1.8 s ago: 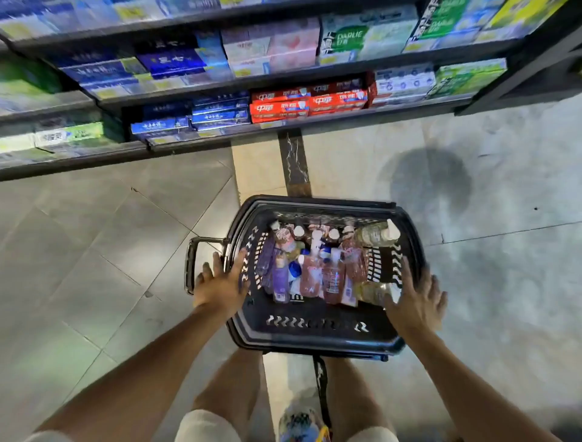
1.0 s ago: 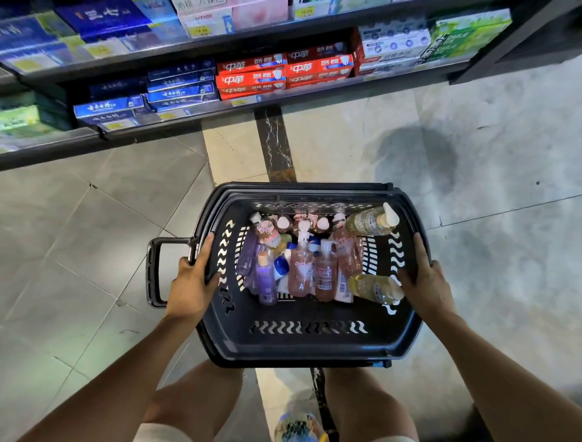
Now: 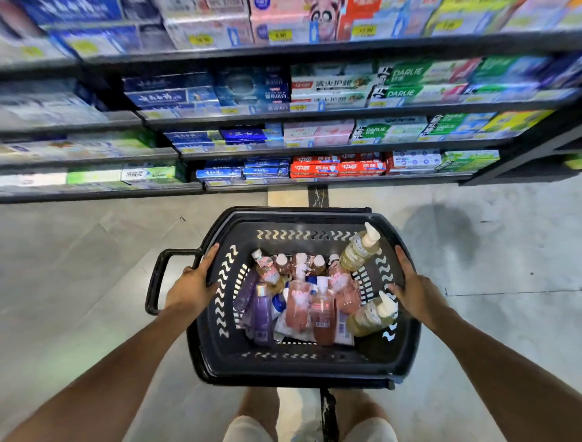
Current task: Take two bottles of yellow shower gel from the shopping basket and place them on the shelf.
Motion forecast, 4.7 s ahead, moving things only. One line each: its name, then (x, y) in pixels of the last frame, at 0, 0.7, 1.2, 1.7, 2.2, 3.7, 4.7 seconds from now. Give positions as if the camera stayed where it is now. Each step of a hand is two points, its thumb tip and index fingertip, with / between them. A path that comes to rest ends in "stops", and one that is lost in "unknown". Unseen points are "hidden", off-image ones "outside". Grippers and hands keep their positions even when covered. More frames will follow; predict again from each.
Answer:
black shopping basket: (305, 297) (52, 307) outside outside outside outside outside
left hand: (222, 279)/(213, 241) outside outside outside outside outside outside
right hand: (387, 286)/(401, 245) (180, 185)/(147, 108) outside outside outside outside outside

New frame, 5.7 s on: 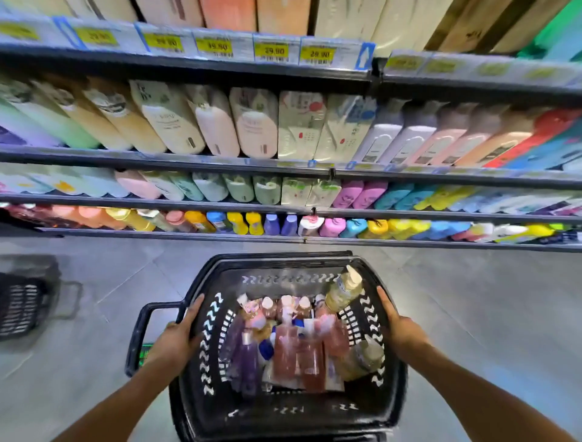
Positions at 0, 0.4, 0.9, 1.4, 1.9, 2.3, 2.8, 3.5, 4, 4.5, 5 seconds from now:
black shopping basket: (289, 348) (291, 321) (296, 274) (296, 268) stops
yellow shower gel pump bottle: (360, 359) (360, 359) (360, 359) (360, 359) (338, 293) (336, 293) (336, 288) (306, 294) (277, 292) (270, 276) (269, 264)
yellow shower gel pump bottle: (343, 291) (343, 291) (343, 291) (343, 291) (343, 291) (343, 291) (343, 291) (343, 291) (336, 242) (335, 247) (366, 265)
left hand: (205, 332)/(198, 294) (226, 305)/(224, 275) (240, 267)/(237, 241) (242, 264)/(241, 239) (245, 274)/(245, 251) (274, 286)/(275, 266) (293, 263)/(295, 261) (312, 249)/(317, 264) (275, 258)/(291, 272) (265, 245)/(284, 261) (251, 222)/(283, 246)
right hand: (382, 326)/(384, 289) (362, 301)/(366, 289) (356, 270)/(362, 244) (353, 270)/(362, 244) (338, 286)/(345, 268) (341, 287)/(342, 265) (336, 282)/(336, 257) (328, 250)/(322, 250) (323, 240)/(336, 244) (330, 245)/(337, 246) (369, 260)/(377, 249)

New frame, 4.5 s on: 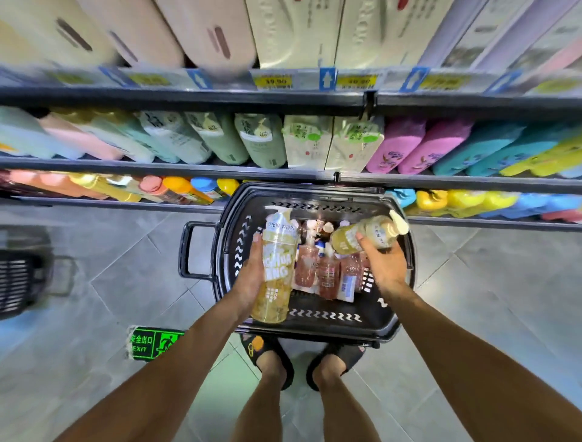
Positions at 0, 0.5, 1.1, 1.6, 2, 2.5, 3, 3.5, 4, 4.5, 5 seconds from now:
yellow shower gel pump bottle: (276, 269) (205, 333) hidden hidden hidden hidden hidden hidden hidden hidden hidden
yellow shower gel pump bottle: (366, 234) (529, 437) hidden hidden hidden hidden hidden hidden hidden hidden hidden
left hand: (256, 235)/(287, 258) (111, 232)/(245, 274) unknown
right hand: (359, 234)/(370, 235) (526, 422)/(503, 309) unknown

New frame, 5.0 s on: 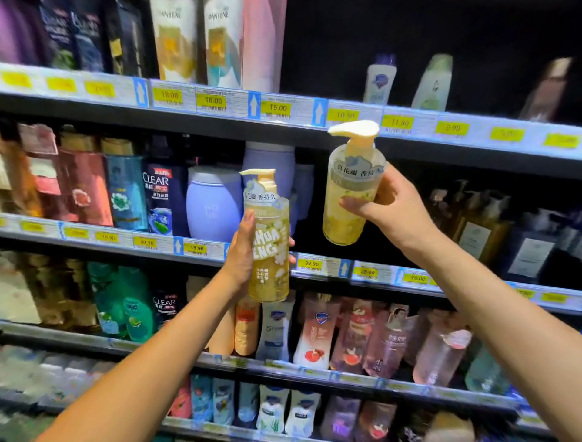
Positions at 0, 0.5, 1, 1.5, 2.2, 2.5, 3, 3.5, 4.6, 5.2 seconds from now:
yellow shower gel pump bottle: (267, 242) (267, 244) (267, 244) (266, 245) (266, 246) (267, 246) (274, 247) (316, 207) (329, 215) (326, 214)
yellow shower gel pump bottle: (350, 189) (337, 213) (332, 215) (330, 215) (325, 210) (327, 212) (327, 212) (327, 212) hidden hidden
left hand: (263, 213)/(290, 227) (265, 213)/(289, 229) (264, 213)/(288, 228) (264, 214)/(287, 230) (265, 214)/(288, 230) (263, 215)/(288, 231) (294, 229)/(293, 230) (338, 198)/(328, 184) (354, 218)/(336, 201) (343, 228)/(320, 207)
right hand: (341, 204)/(349, 167) (330, 216)/(335, 201) (339, 215)/(355, 203) (323, 280)/(327, 250) (317, 261)/(323, 237) (340, 266)/(344, 247) (381, 273)/(387, 263) stops

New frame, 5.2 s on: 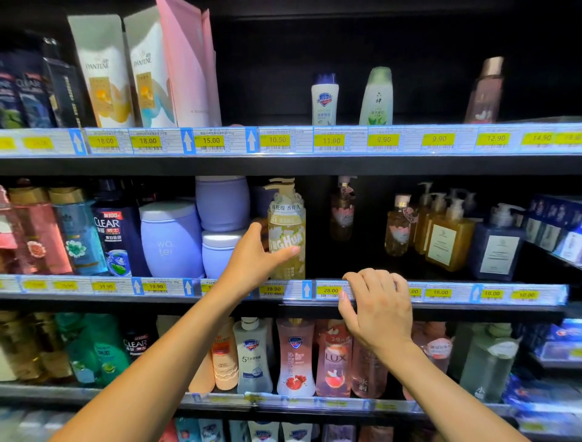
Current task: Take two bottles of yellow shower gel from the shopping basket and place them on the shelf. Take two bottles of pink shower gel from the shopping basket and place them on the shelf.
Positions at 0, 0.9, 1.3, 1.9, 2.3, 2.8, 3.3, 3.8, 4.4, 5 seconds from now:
left hand: (298, 249)/(276, 230) (296, 310)/(287, 270) (295, 304)/(286, 266) (275, 314)/(272, 274) (163, 424)/(165, 372) outside outside outside outside outside
right hand: (347, 290)/(354, 281) (347, 290)/(355, 280) (347, 290)/(355, 280) (339, 292)/(339, 279) (213, 391)/(213, 358) outside outside outside outside outside

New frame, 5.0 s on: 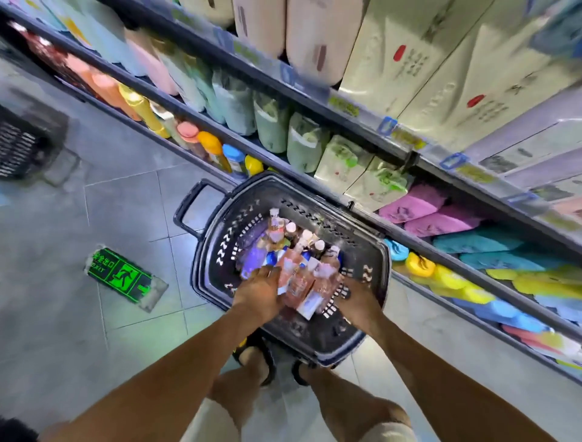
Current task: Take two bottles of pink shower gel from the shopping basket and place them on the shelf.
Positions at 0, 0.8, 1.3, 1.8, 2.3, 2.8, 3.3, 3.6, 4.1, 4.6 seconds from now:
pink shower gel pump bottle: (288, 269) (295, 257) (286, 266) (244, 248) (256, 324) hidden hidden hidden hidden hidden
pink shower gel pump bottle: (327, 275) (327, 271) (330, 285) (339, 272) (473, 427) hidden hidden hidden hidden hidden
left hand: (287, 294)/(278, 264) (296, 268)/(280, 247) (287, 277)/(273, 257) (259, 251)/(250, 226) (310, 341)/(317, 260) unknown
right hand: (335, 296)/(333, 289) (318, 267)/(327, 275) (318, 278)/(325, 284) (322, 265)/(334, 259) outside/(446, 338) unknown

